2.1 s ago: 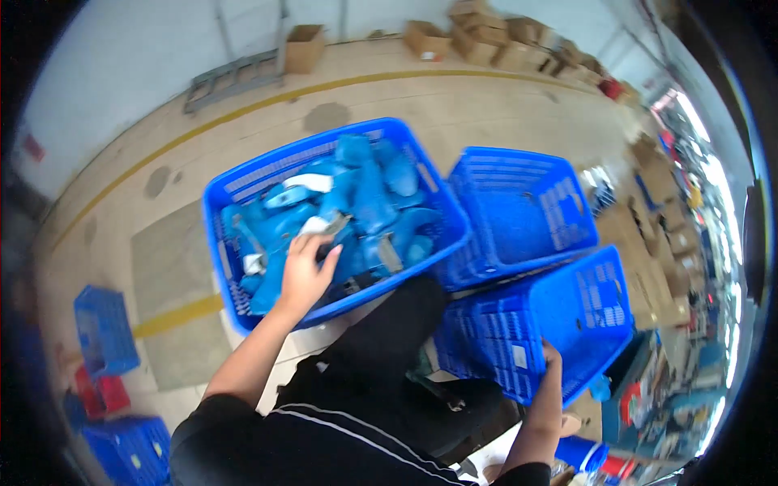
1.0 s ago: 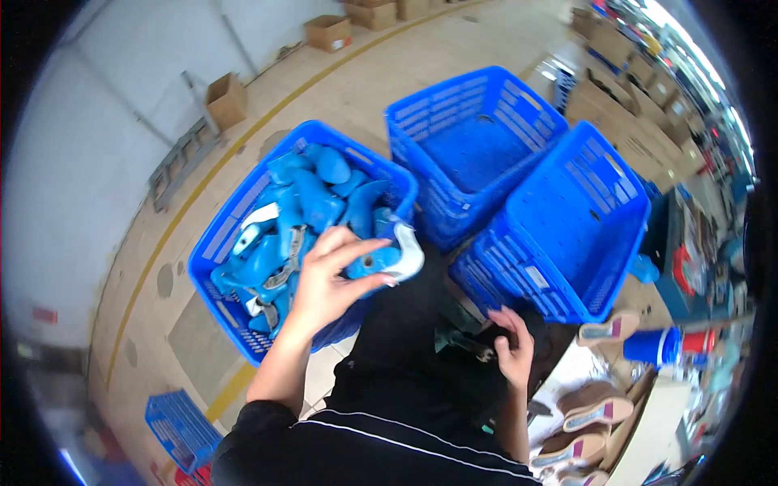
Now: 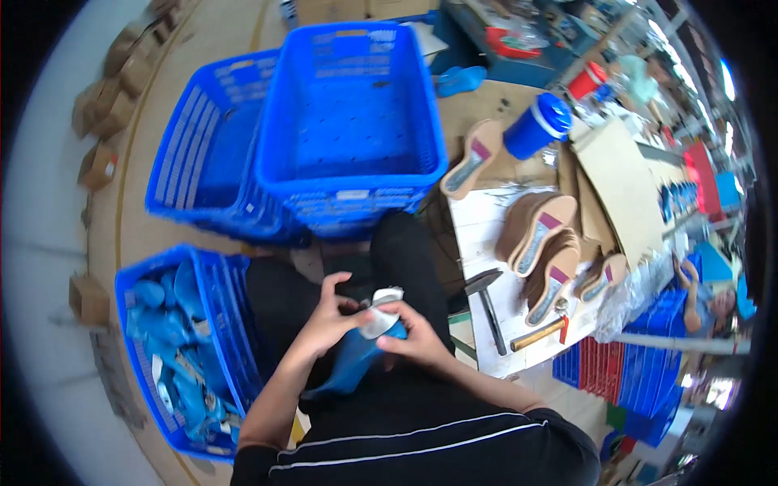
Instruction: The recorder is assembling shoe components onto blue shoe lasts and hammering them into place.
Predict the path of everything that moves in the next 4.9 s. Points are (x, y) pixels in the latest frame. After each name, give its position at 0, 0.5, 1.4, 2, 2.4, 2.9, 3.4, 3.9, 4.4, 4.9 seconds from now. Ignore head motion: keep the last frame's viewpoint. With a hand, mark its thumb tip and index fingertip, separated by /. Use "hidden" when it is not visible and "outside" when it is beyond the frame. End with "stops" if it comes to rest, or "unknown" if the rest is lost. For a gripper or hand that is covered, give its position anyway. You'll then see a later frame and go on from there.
blue shoe last with white tag: (357, 354) (330, 347) (345, 323) (344, 309) (328, 311) (325, 317) (322, 321) (304, 329) (313, 327) (323, 320)
left hand: (372, 316)/(346, 277) (355, 305)/(358, 294) (327, 276)/(337, 265) (308, 304)/(322, 287) (300, 301)/(297, 297) (300, 312)/(294, 311) (298, 316)/(292, 322) (282, 321)/(285, 328) (291, 315)/(293, 326) (298, 311)/(295, 319)
right hand: (377, 342)/(374, 311) (340, 325)/(340, 306) (356, 295)/(353, 297) (356, 279)/(349, 286) (360, 285)/(350, 287) (357, 272)/(351, 291) (351, 275)/(342, 287) (333, 282)/(328, 297) (349, 279)/(341, 294) (360, 276)/(354, 294)

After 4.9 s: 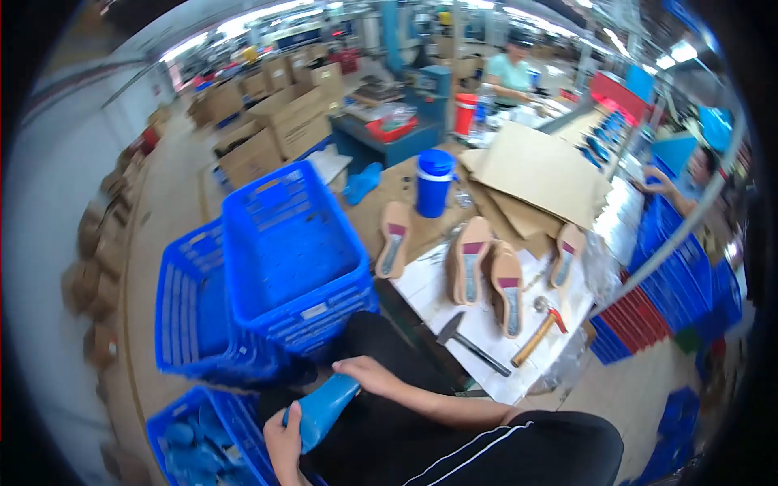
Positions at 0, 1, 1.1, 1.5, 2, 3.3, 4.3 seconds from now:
blue shoe last with white tag: (322, 408) (325, 393) (326, 390) (326, 394) (316, 405) (320, 411) (330, 414)
tan insole with grey shank: (472, 259) (472, 259) (472, 259) (472, 259) (451, 249) (244, 410) (272, 401)
left hand: (297, 404)/(301, 415) (287, 389)/(289, 392) (286, 389)/(289, 386) (256, 411)/(281, 378) (253, 417)/(281, 389) (292, 422)/(280, 401) (328, 447)/(306, 410)
right hand: (337, 364)/(342, 381) (345, 366)/(339, 381) (345, 366)/(339, 382) (364, 345)/(356, 351) (462, 281)/(481, 255) (349, 395)/(333, 365) (362, 399)/(340, 376)

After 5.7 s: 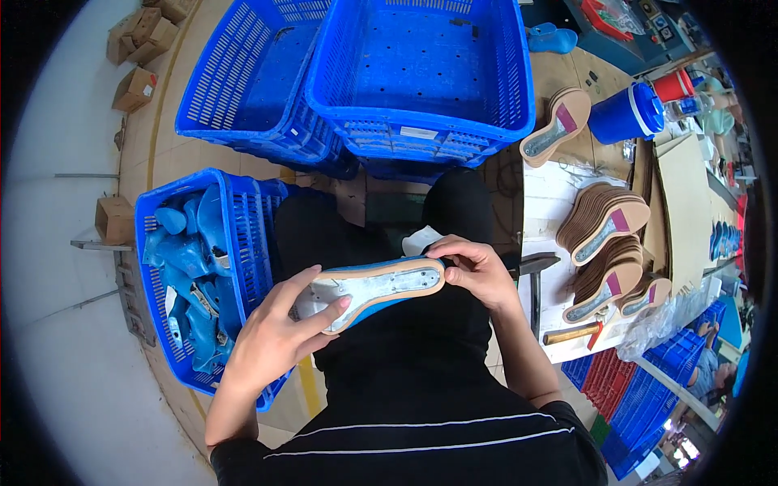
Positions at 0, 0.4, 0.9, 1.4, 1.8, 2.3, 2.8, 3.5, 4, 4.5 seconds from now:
blue shoe last with white tag: (368, 295) (368, 296) (361, 296) (385, 272) (381, 273) (371, 282) (379, 286) (382, 280) (377, 283) (380, 291)
tan insole with grey shank: (368, 288) (368, 288) (362, 287) (382, 263) (377, 265) (366, 272) (377, 276) (379, 270) (380, 272) (379, 282)
black metal hammer: (535, 289) (535, 289) (535, 289) (535, 289) (535, 289) (535, 289) (535, 289) (529, 275) (533, 280) (522, 298)
left hand: (329, 336)/(351, 307) (324, 337)/(349, 308) (324, 335)/(338, 302) (324, 326)/(334, 287) (331, 322)/(335, 283) (339, 325)/(339, 294) (377, 333)/(357, 295) (349, 312)/(367, 283) (340, 315)/(370, 289) (350, 307)/(380, 291)
right hand: (444, 277)/(429, 252) (440, 277)/(425, 248) (429, 275)/(411, 244) (410, 275)/(394, 240) (412, 257)/(395, 235) (411, 253)/(391, 233) (433, 261)/(417, 234) (519, 299)/(540, 292) (518, 305)/(515, 314) (494, 329)/(498, 323)

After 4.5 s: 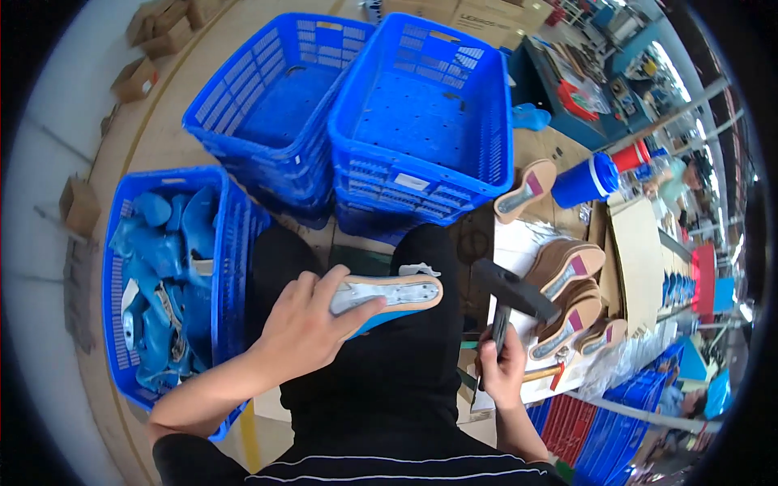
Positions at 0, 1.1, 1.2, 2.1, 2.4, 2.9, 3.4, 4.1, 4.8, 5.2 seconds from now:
black metal hammer: (503, 313) (486, 321) (485, 320) (500, 313) (483, 315) (473, 291) (459, 270) (455, 270) (450, 269) (450, 265)
right hand: (482, 341)/(482, 339) (468, 351)/(478, 339) (469, 350)/(479, 337) (486, 345)/(491, 315) (471, 343)/(477, 330) (453, 323)/(462, 326) (448, 282)/(443, 285) (446, 282)/(426, 274) (442, 280)/(425, 276) (434, 283)/(438, 286)

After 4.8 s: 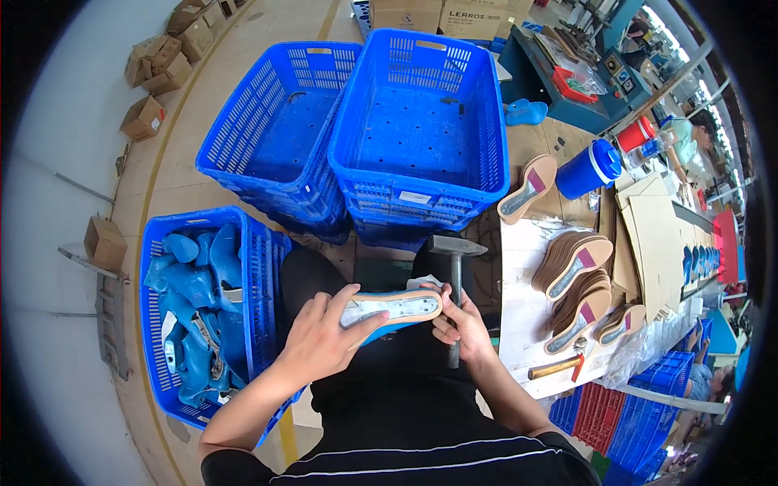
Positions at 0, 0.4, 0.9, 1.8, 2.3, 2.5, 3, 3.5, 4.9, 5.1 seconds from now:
black metal hammer: (456, 279) (464, 277) (501, 313) (463, 305) (461, 302) (462, 303) (459, 297) (457, 297) (444, 341) (503, 337)
left hand: (357, 334)/(389, 316) (355, 335)/(389, 314) (362, 342)/(385, 316) (352, 355)/(390, 322) (354, 359)/(392, 324) (354, 360)/(392, 325) (375, 359)/(391, 326) (369, 352)/(392, 323) (359, 338)/(392, 316) (358, 338)/(391, 316)
right hand: (450, 290)/(434, 287) (443, 293)/(448, 295) (475, 315)/(478, 299) (427, 293)/(441, 291) (427, 293)/(442, 288) (428, 293)/(442, 289) (428, 292)/(441, 287) (427, 294)/(440, 289) (455, 332)/(467, 321) (500, 323)/(511, 308)

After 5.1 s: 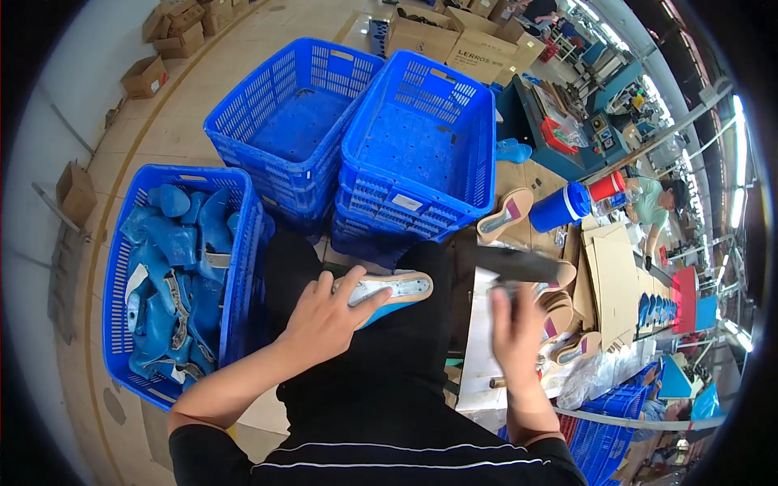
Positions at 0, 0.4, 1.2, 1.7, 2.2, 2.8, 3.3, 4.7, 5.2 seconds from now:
blue shoe last with white tag: (383, 295) (388, 295) (383, 295) (372, 296) (372, 296) (368, 298) (379, 245) (280, 142) hidden
tan insole with grey shank: (383, 288) (388, 289) (384, 286) (374, 287) (374, 287) (366, 281) (343, 166) hidden hidden
black metal hammer: (512, 282) (536, 338) (471, 313) (479, 318) (496, 343) (496, 341) (496, 341) hidden hidden
left hand: (350, 312)/(388, 291) (357, 312)/(393, 292) (347, 317)/(389, 294) (334, 308)/(328, 265) (334, 306)/(328, 275) (345, 307)/(323, 262) (375, 171)/(375, 169) (251, 252)/(240, 249) (192, 267)/(162, 259)
right hand: (493, 295)/(501, 285) (492, 328)/(488, 326) (448, 312)/(454, 312) (471, 327)/(475, 321) (477, 322)/(487, 315) (403, 314)/(414, 271) (437, 284)/(398, 268) (283, 149)/(278, 130) (314, 230)/(309, 222)

